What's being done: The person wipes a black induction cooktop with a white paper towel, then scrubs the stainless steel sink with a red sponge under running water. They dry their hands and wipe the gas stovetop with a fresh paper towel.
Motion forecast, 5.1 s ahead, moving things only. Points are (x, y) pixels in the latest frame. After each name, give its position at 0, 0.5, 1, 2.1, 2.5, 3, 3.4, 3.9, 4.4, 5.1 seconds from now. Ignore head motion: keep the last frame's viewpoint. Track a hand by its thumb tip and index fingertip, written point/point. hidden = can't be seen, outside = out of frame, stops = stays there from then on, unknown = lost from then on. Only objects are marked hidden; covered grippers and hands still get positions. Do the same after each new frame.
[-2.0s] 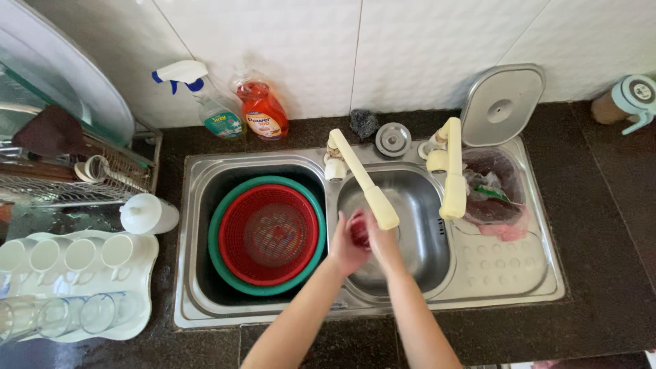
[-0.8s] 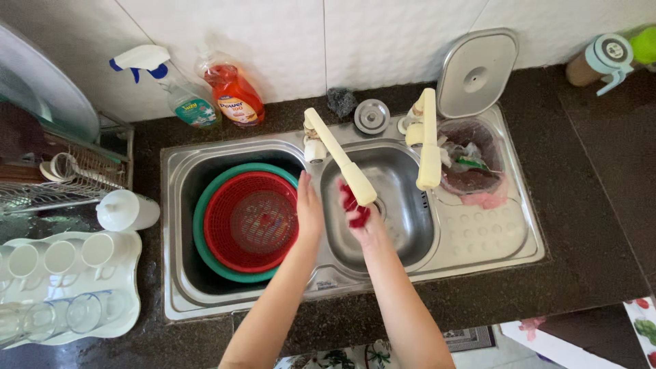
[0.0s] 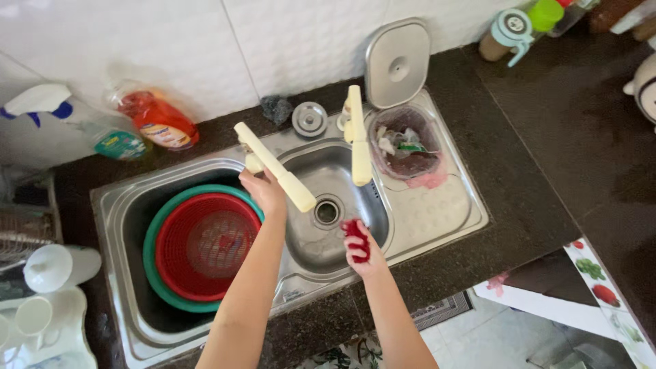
red sponge: (357, 241) (332, 231) (329, 263) (335, 213) (336, 260) (327, 222) (312, 220) (322, 235) (326, 279) (309, 218)
left hand: (268, 168)/(251, 168) (273, 192)/(251, 181) (285, 252)/(283, 237) (275, 266)/(275, 257) (264, 272)/(266, 265) (262, 173)/(241, 164) (243, 164)/(265, 157) (324, 219)/(333, 218) (251, 261)/(251, 251) (250, 266)/(250, 259)
right hand: (363, 220)/(349, 220) (326, 236)/(335, 236) (323, 270)/(335, 262) (336, 211)/(327, 210) (331, 262)/(335, 260) (337, 208)/(321, 204) (327, 196)/(305, 199) (306, 211)/(310, 223) (333, 288)/(325, 276) (296, 202)/(297, 206)

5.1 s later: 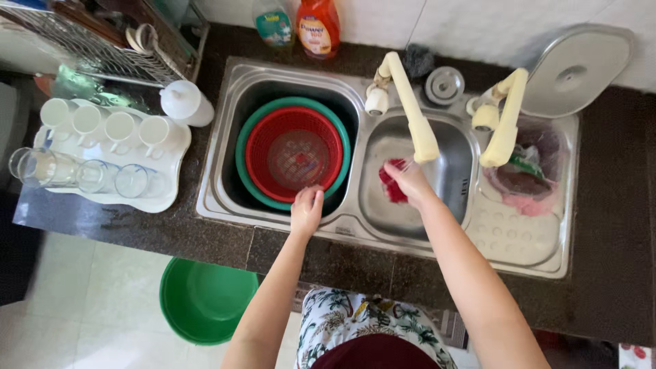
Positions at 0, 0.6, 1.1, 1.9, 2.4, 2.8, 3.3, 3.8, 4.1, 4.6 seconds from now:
red sponge: (393, 180) (356, 177) (393, 168) (406, 171) (394, 172) (409, 169) (452, 194) (437, 177) hidden hidden
left hand: (320, 193)/(320, 188) (317, 198)/(319, 197) (322, 177)/(332, 170) (405, 150)/(404, 160) (372, 150)/(372, 133) (349, 121)/(365, 128) (374, 111)/(360, 110) (378, 130)/(364, 130) (423, 160)/(420, 157) (422, 152)/(428, 154)
right hand: (390, 161)/(387, 165) (355, 179)/(355, 170) (397, 148)/(394, 150) (436, 199)/(429, 194) (408, 149)/(388, 146) (410, 153)/(408, 158) (462, 180)/(456, 184) (450, 153)/(445, 167) (423, 151)/(414, 157) (431, 149)/(415, 157)

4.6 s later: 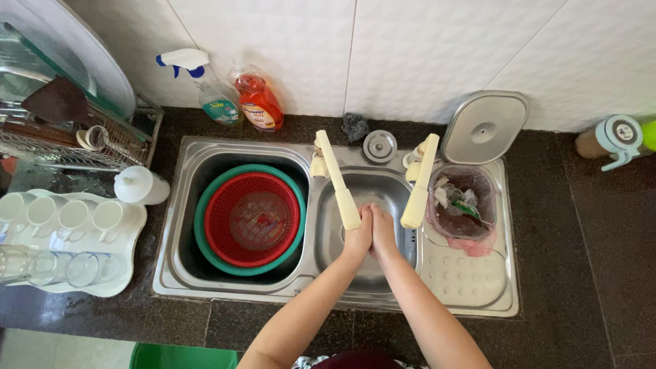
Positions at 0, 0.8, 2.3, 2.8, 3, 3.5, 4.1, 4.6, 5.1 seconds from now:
red sponge: hidden (354, 185) (342, 148) stops
left hand: (367, 209)/(375, 208) (335, 212)/(339, 219) (329, 160)/(313, 159) (327, 197)/(347, 203) (326, 212)/(345, 208) (349, 210)/(357, 210) (310, 168)/(324, 168) (301, 176)/(295, 190) (249, 239)/(273, 243)
right hand: (375, 205)/(362, 214) (353, 187)/(358, 175) (378, 238)/(366, 236) (343, 205)/(342, 200) (351, 193)/(341, 202) (354, 233)/(349, 226) (371, 256)/(359, 256) (461, 278)/(441, 288) unknown

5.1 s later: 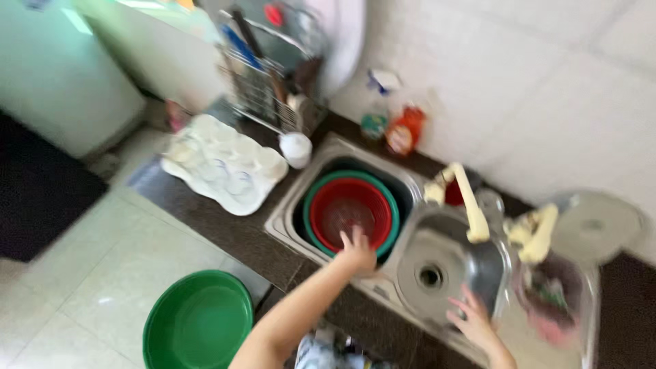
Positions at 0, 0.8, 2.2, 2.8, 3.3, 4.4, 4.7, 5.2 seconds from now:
left hand: (393, 217)/(399, 233) outside outside outside outside outside outside outside

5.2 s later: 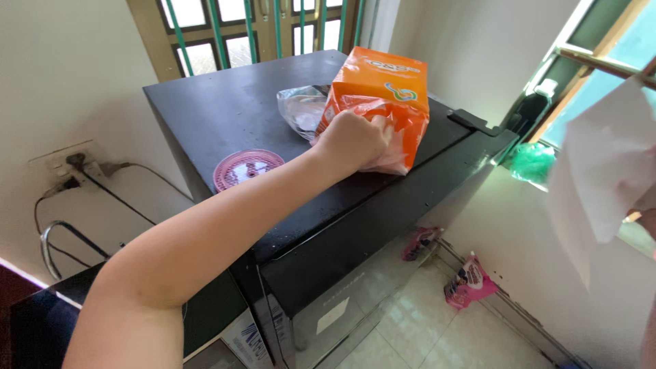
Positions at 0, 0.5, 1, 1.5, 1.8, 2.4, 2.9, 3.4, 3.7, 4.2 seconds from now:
white paper towel: (605, 169) (507, 262) outside outside hidden hidden hidden hidden hidden hidden
white paper towel: hidden hidden (501, 288) outside hidden hidden hidden hidden hidden hidden
left hand: (375, 140)/(376, 135) (351, 112)/(344, 100) (503, 261)/(500, 242) outside unknown
right hand: (620, 165)/(605, 164) (580, 230)/(565, 227) outside outside unknown

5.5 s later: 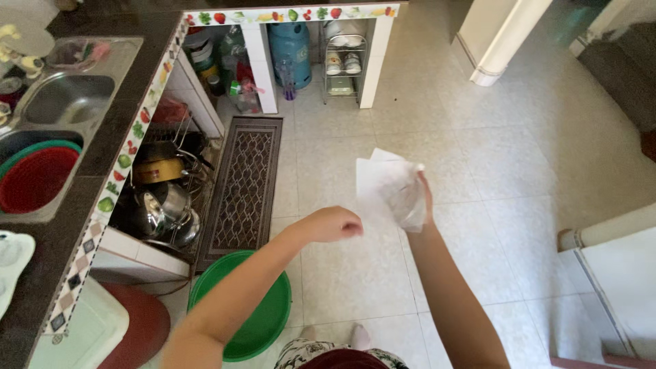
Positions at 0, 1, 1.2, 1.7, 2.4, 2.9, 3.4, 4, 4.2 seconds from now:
white paper towel: (391, 191) (445, 271) (431, 255) (343, 205) (350, 220) (370, 215) (374, 202) (357, 204) (364, 217)
left hand: (356, 230)/(358, 228) (444, 259)/(440, 249) (431, 233)/(418, 243) (337, 182)/(353, 170) (356, 191)/(373, 184) (364, 192)/(378, 178) (351, 181)/(373, 170) (329, 171)/(360, 168) (328, 189)/(353, 195)
right hand: (414, 168)/(388, 170) (361, 193)/(365, 193) (357, 192)/(361, 196) (388, 168)/(379, 159) (427, 202)/(382, 178) (376, 208)/(377, 186) (432, 221)/(408, 205) (398, 221)/(386, 214) (398, 219)/(396, 223)

